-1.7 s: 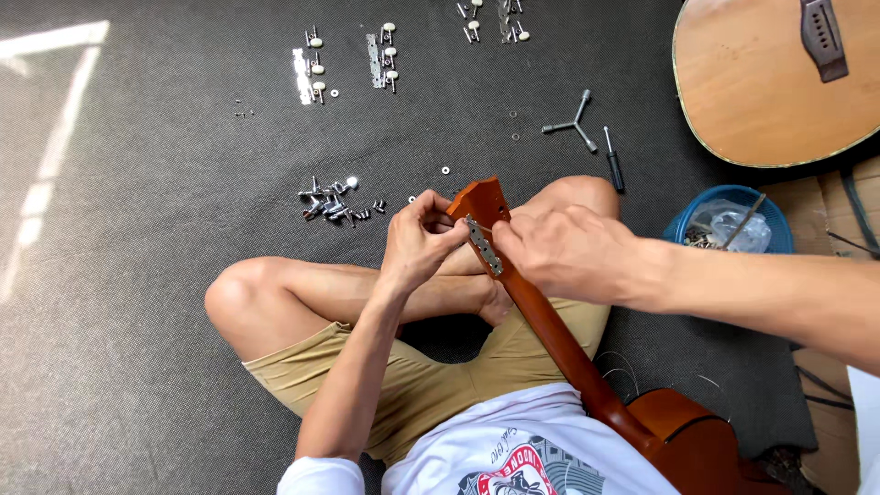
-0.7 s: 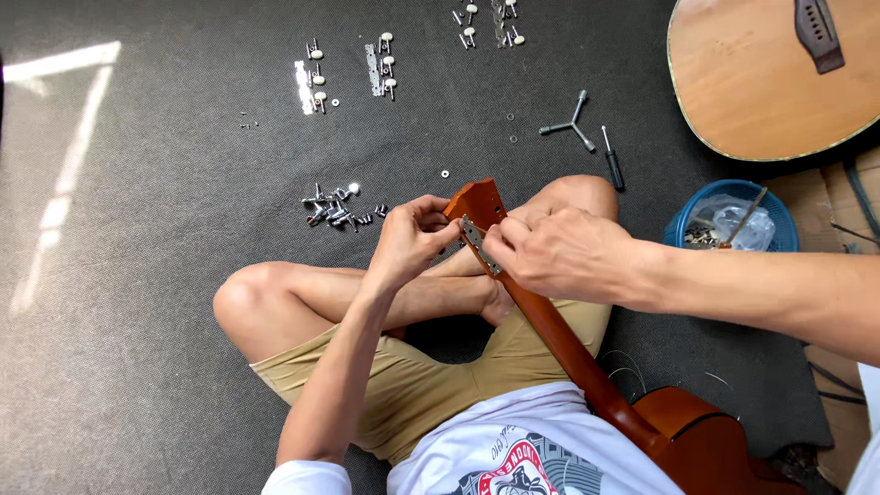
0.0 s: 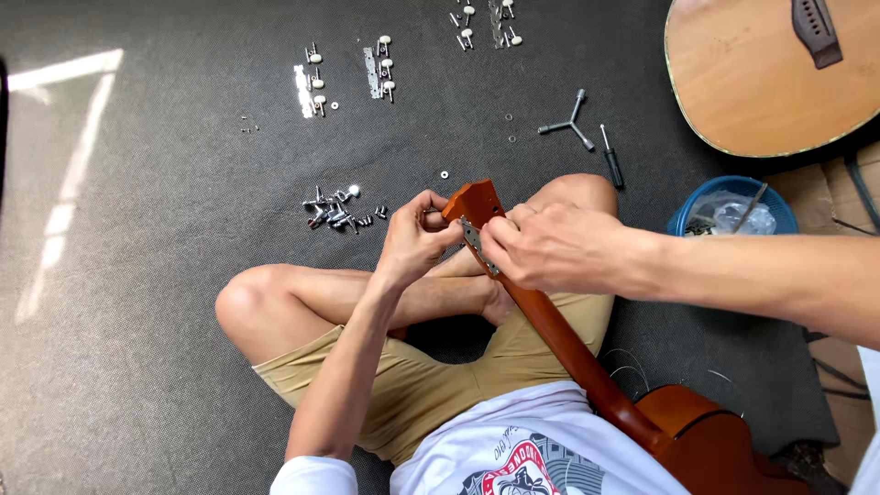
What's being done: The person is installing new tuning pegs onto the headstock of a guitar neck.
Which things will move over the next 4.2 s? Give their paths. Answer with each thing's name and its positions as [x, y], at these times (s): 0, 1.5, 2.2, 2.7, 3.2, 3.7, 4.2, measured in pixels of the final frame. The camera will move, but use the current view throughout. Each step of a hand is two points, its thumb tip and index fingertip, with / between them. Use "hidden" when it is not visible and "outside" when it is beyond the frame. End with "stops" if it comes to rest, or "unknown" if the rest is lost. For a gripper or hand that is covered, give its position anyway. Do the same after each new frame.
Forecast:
small red-handled screwdriver: [485, 234] [509, 218] [506, 137] [458, 15] [448, 3] [463, 51] hidden
left hand: [457, 227]/[454, 215] [458, 221]/[459, 209] [427, 199]/[438, 205] [420, 186]/[425, 197] [418, 180]/[422, 192] [406, 181]/[412, 194] [467, 266]/[471, 258]
right hand: [518, 243]/[506, 237] [519, 227]/[506, 211] [504, 147]/[508, 139] [460, 19]/[457, 19] [449, 9]/[448, 11] [454, 59]/[454, 55] [478, 259]/[477, 245]

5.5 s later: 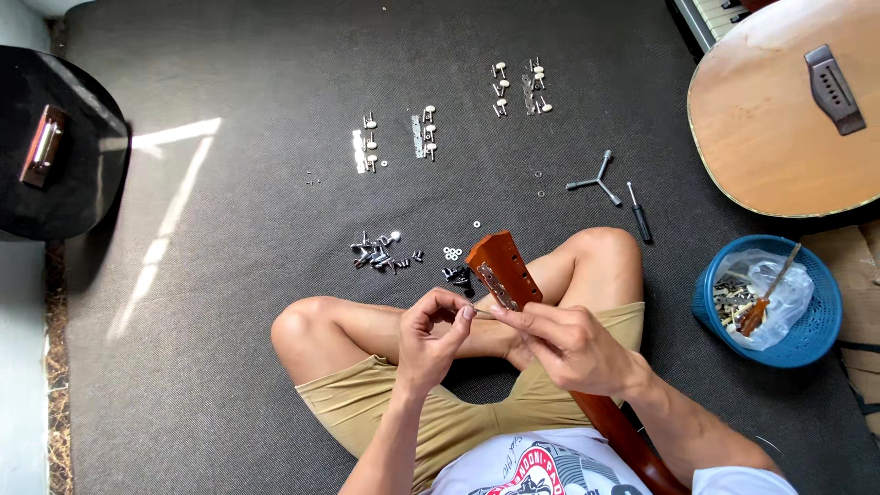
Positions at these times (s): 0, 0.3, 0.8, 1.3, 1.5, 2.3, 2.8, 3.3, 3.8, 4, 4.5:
tiny metal screw: [481, 312] [493, 330] [517, 315] [509, 301] [507, 301] hidden hidden hidden hidden hidden hidden
left hand: [472, 307]/[468, 310] [488, 328]/[493, 334] [510, 324]/[516, 324] [493, 309]/[498, 309] [493, 309]/[497, 309] [534, 323]/[547, 314] [528, 312]/[538, 307] [505, 306]/[499, 292] [506, 303]/[498, 297] stops
right hand: [517, 329]/[477, 307] [522, 348]/[484, 321] [545, 340]/[510, 311] [545, 331]/[512, 305] [544, 332]/[510, 304] [538, 326]/[534, 324] [553, 323]/[540, 320] [539, 315]/[539, 305] [528, 319]/[543, 320] [537, 324]/[543, 326] [539, 321]/[545, 321]

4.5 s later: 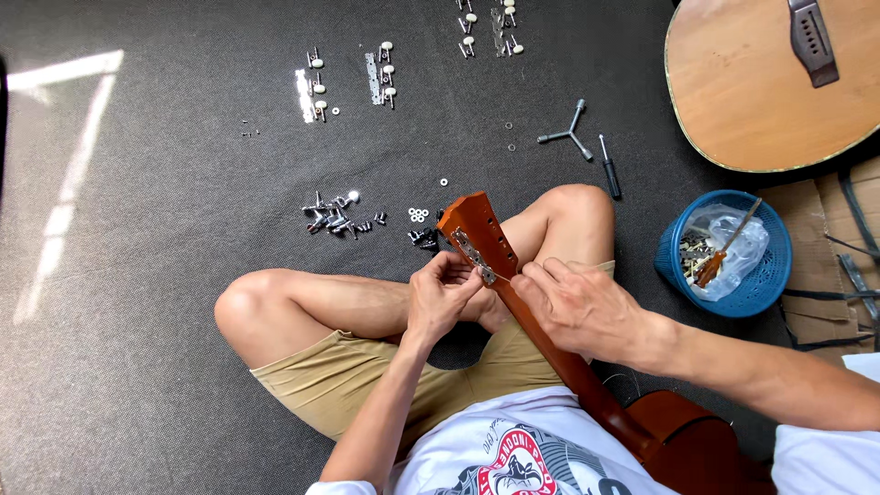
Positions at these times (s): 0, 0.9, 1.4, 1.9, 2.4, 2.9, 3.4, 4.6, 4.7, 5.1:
small red-handled screwdriver: [510, 282] [507, 287] [507, 285] [501, 283] [509, 277] [501, 283] [504, 282] [503, 282] [499, 280] [492, 277]
right hand: [523, 294]/[528, 292] [507, 305]/[518, 289] [510, 294]/[520, 285] [513, 301]/[516, 298] [520, 291]/[525, 286] [528, 297]/[517, 288] [532, 303]/[524, 296] [537, 305]/[519, 288] [530, 305]/[519, 290] [519, 297]/[512, 291]

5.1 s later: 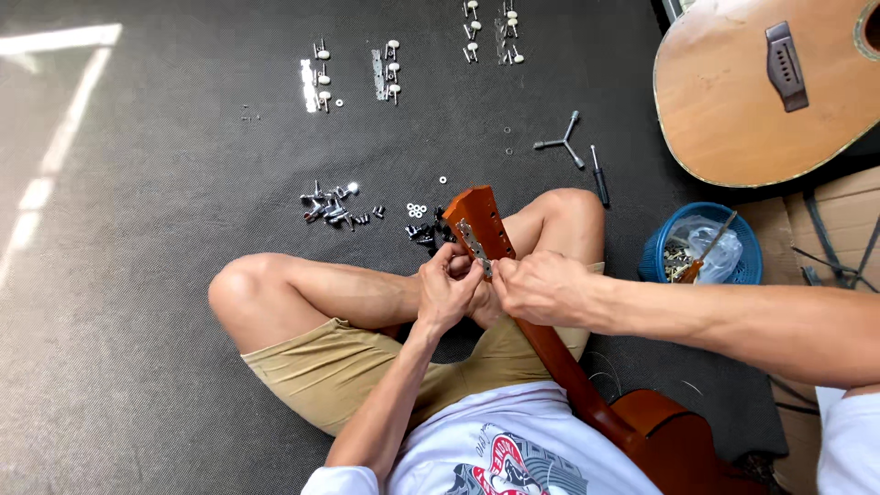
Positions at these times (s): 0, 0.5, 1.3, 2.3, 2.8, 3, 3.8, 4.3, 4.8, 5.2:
reddish-brown guitar: [580, 391] [581, 388] [578, 384] [581, 387] [585, 385] [592, 383] [596, 363] stops
small red-handled screwdriver: [494, 268] [502, 263] [497, 266] hidden hidden hidden [534, 106] outside outside hidden
left hand: [476, 263]/[473, 255] [482, 262]/[480, 250] [479, 262]/[477, 250] [484, 261]/[481, 251] [479, 260]/[478, 251] [480, 260]/[478, 252] [472, 273]/[472, 257] [428, 207]/[430, 212] [431, 202]/[433, 207] [419, 206]/[423, 204]
right hand: [519, 288]/[512, 282] [515, 282]/[511, 270] [509, 282]/[513, 280] [519, 284]/[513, 276] [511, 273]/[511, 275] [509, 275]/[508, 273] [524, 107]/[521, 108] outside [462, 3]/[456, 5] [478, 51]/[479, 53]

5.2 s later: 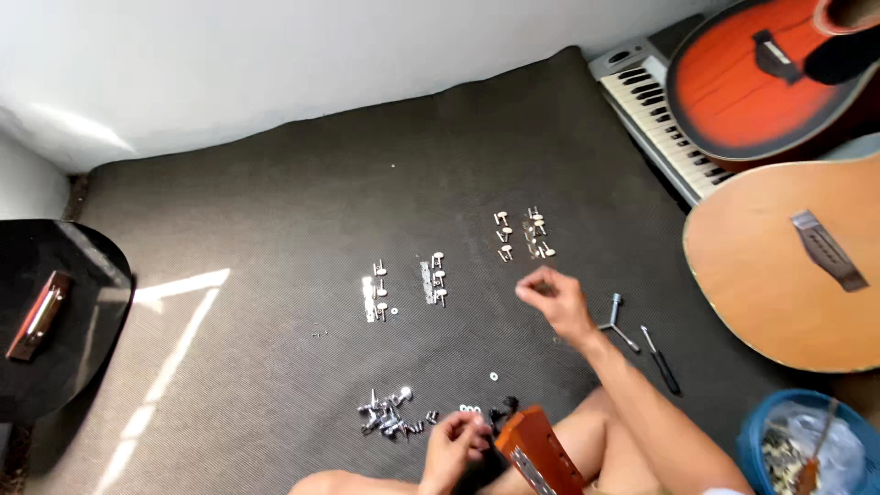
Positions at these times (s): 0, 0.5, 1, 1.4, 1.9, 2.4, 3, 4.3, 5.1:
reddish-brown guitar: [542, 456] [542, 456] [542, 456] [542, 456] [542, 456] [542, 456] [542, 456] outside outside
left hand: [478, 424]/[482, 419] outside outside outside outside outside outside outside/[513, 476] [541, 491]/[524, 472]
right hand: [520, 291]/[521, 292] outside outside outside outside outside outside outside outside

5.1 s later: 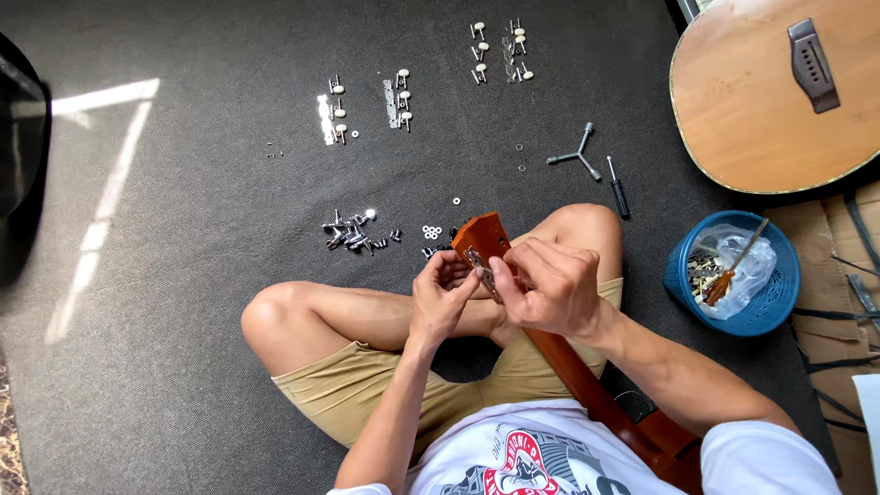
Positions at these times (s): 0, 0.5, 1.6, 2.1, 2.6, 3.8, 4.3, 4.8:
reddish-brown guitar: [594, 397] [599, 398] [604, 397] [608, 399] [609, 400] [610, 398] [614, 400] [606, 408]
small red-handled screwdriver: [500, 275] [509, 280] [513, 282] [517, 285] [519, 282] [517, 285] [518, 288] [506, 285]
right hand: [492, 260]/[506, 266] [520, 294]/[519, 285] [521, 296]/[525, 291] [519, 302]/[526, 291] [521, 301]/[532, 288] [525, 294]/[533, 294] [525, 299]/[535, 301] [528, 304]/[522, 294]

